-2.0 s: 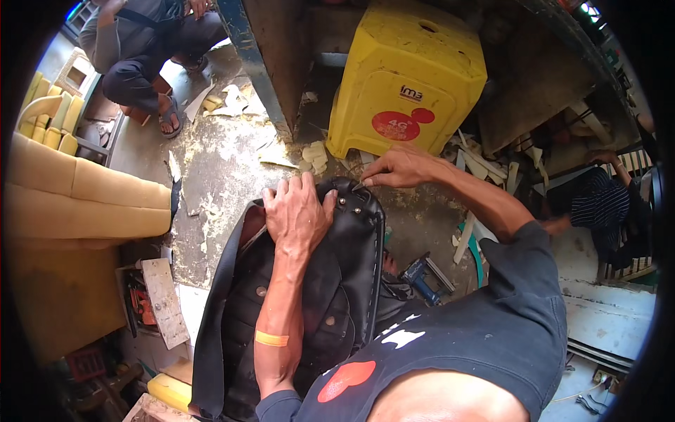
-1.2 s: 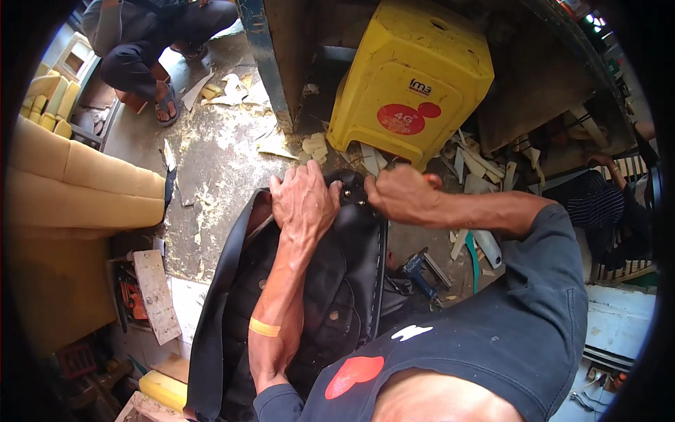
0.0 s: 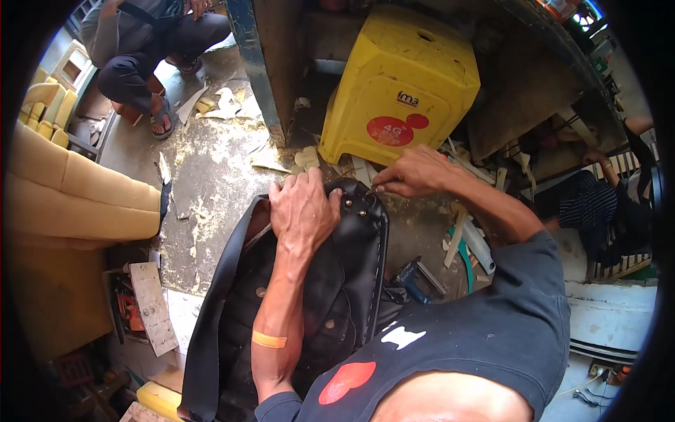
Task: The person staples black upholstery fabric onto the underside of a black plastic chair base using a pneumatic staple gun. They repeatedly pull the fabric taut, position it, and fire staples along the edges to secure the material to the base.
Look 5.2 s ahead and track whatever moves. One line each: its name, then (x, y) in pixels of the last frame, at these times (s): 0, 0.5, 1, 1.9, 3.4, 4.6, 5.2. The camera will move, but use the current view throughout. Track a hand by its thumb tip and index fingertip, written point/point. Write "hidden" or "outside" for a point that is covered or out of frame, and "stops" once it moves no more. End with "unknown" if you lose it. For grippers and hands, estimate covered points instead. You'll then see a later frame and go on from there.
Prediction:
orange-handled scissors: (382, 186) (429, 195) (434, 174) hidden hidden (423, 168) (387, 178)
left hand: (335, 192)/(315, 186) (334, 193)/(316, 187) (331, 196)/(314, 189) (330, 195)/(315, 188) (330, 195)/(315, 189) (331, 195)/(316, 189) (339, 208)/(343, 176)
right hand: (386, 190)/(380, 184) (387, 211)/(392, 209) (386, 204)/(381, 199) (367, 208)/(390, 208) (361, 201)/(382, 202) (368, 206)/(387, 189) (383, 186)/(383, 184)

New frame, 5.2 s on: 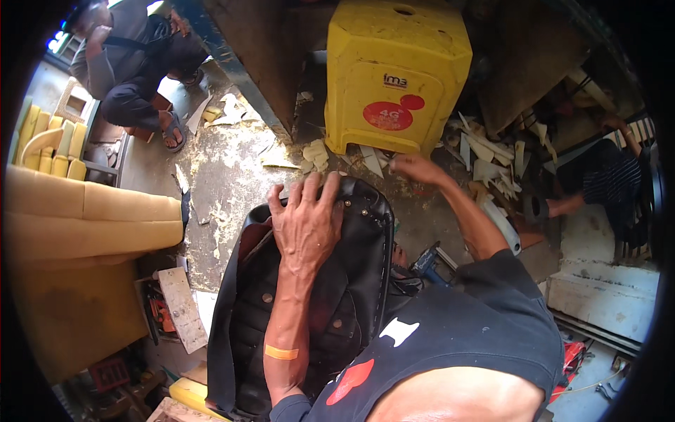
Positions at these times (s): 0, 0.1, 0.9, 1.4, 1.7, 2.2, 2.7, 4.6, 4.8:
black vinyl-covered seat: (304, 304) (306, 297) (313, 298) (318, 287) (331, 279) (323, 292) (299, 318) (289, 312) (289, 312)
blue pneumatic staple gun: (432, 264) (432, 264) (432, 264) (432, 264) (432, 264) (432, 264) (432, 264) (424, 231) (426, 234)
orange-handled scissors: (394, 164) (407, 181) (436, 200) (436, 200) (436, 200) (436, 200) (436, 200) hidden hidden
left hand: (335, 204)/(333, 173) (346, 205)/(352, 175) (361, 199)/(371, 179) (385, 235)/(392, 212) (379, 240)/(387, 224) (388, 242)/(390, 222) (394, 296)/(399, 270) (394, 281)/(400, 252) (393, 283)/(399, 254)
right hand: (389, 173)/(391, 170) (396, 185)/(401, 169) (382, 216)/(379, 194) (365, 206)/(314, 220) (385, 179)/(317, 196) (367, 183)/(313, 196) (398, 233)/(352, 225) (444, 232)/(424, 221) (450, 239)/(426, 225)

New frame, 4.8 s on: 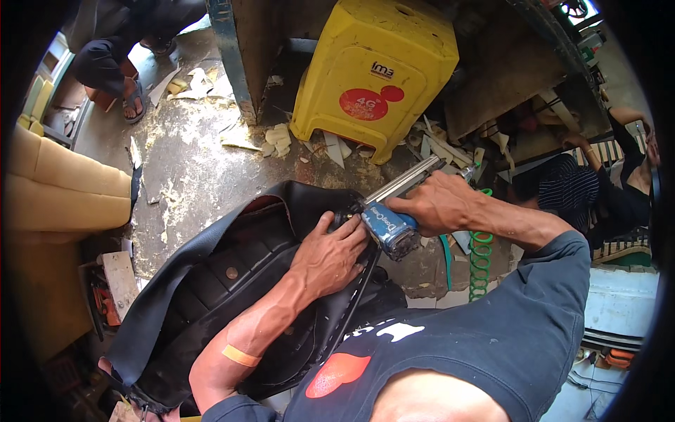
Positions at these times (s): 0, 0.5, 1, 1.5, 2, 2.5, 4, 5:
black vinyl-covered seat: (248, 298) (249, 300) (248, 297) (249, 300) (247, 300) (246, 298) (257, 288) (239, 303)
blue pneumatic staple gun: (399, 214) (404, 219) (395, 213) (403, 220) (406, 230) (394, 226) (424, 232) (405, 210)
left hand: (359, 267)/(366, 237) (362, 268)/(368, 240) (361, 265)/(366, 234) (361, 268)/(366, 236) (359, 266)/(364, 235) (360, 263)/(362, 234) (347, 246)/(359, 231) (342, 253)/(343, 231)
right hand: (420, 222)/(397, 206) (424, 227)/(398, 211) (417, 219)/(396, 207) (425, 226)/(401, 214) (430, 238)/(405, 222) (416, 231)/(400, 218) (369, 159)/(312, 158) (404, 229)/(401, 211)

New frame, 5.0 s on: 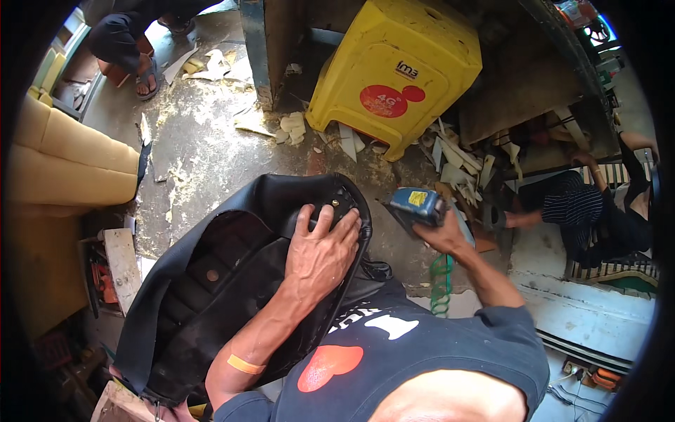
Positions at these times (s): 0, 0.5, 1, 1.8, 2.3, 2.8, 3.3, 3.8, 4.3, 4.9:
black vinyl-covered seat: (245, 287) (240, 288) (242, 284) (240, 284) (238, 263) hidden hidden (268, 263) (247, 281) (275, 257)
blue pneumatic staple gun: (418, 208) (398, 231) (398, 222) (421, 205) (394, 236) hidden hidden hidden hidden hidden
left hand: (352, 244)/(355, 223) (353, 243)/(355, 224) (351, 238)/(355, 217) (344, 248)/(352, 222) (328, 297)/(349, 280) unknown
right hand: (413, 227)/(412, 208) (414, 241)/(402, 220) (418, 235)/(401, 208) (422, 216)/(409, 197) (358, 230)/(364, 220) (176, 237)/(173, 255) (240, 142)/(210, 164) (442, 166)/(424, 168) (376, 132)/(379, 125) (418, 143)/(425, 131)

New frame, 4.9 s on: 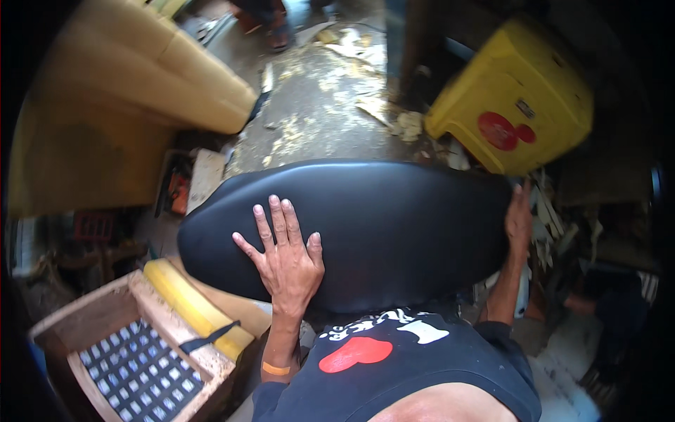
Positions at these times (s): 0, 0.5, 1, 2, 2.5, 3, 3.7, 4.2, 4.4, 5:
black vinyl-covered seat: (353, 234) (387, 233) (375, 229) (365, 233) (359, 230) (357, 236) (346, 228) (374, 177) (331, 189) (298, 229)
blue pneumatic staple gun: hidden hidden hidden (459, 277) (459, 277) hidden hidden hidden hidden (463, 259)
left hand: (314, 235)/(285, 202) (334, 224)/(332, 184) (209, 245)/(197, 258) (420, 152)/(414, 145) (421, 160)/(422, 174) (402, 140)/(392, 156) (378, 206)/(340, 157) (416, 218)/(414, 189) (419, 226)/(421, 202) (387, 212)/(384, 193)
right hand: (518, 185)/(528, 176) (524, 200)/(516, 205) (497, 159)/(486, 167) (433, 151)/(447, 161) (418, 152)/(436, 129) (349, 222)/(372, 190) (354, 135)/(374, 151) (418, 157)/(432, 169) (436, 173)/(437, 173) (452, 269)/(469, 261)

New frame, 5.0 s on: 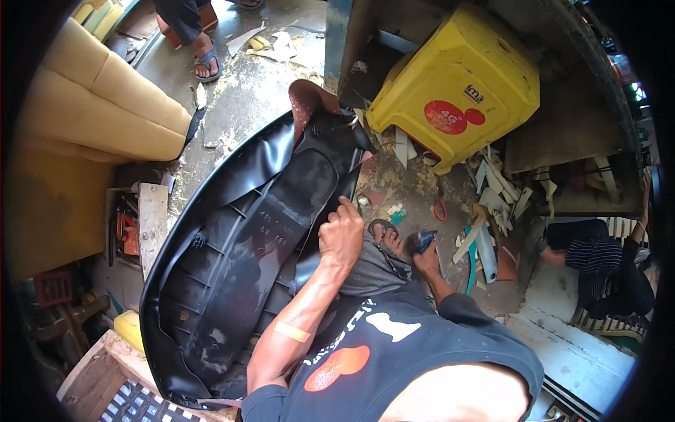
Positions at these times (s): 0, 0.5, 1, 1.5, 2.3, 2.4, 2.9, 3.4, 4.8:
black vinyl-covered seat: (258, 253) (255, 256) (254, 257) (257, 261) (261, 269) (260, 269) (263, 268) (263, 270) (268, 252)
blue pneumatic staple gun: (425, 243) (368, 187) (360, 183) (352, 192) (345, 203) (345, 203) (342, 209) (339, 219) (426, 240)
left hand: (346, 217)/(338, 199) (346, 211)/(337, 193) (349, 219)/(337, 201) (353, 236)/(345, 225) (356, 251)/(342, 225) (357, 253)/(343, 227) (353, 270)/(347, 251) (345, 278)/(338, 262) (328, 311)/(305, 314)
right hand: (417, 254)/(432, 242) (373, 203)/(380, 196) (362, 197)/(369, 192) (358, 204)/(359, 195) (356, 215)/(359, 208) (355, 215)/(357, 207) (358, 222)/(359, 212) (356, 230)/(362, 223) (414, 242)/(431, 229)

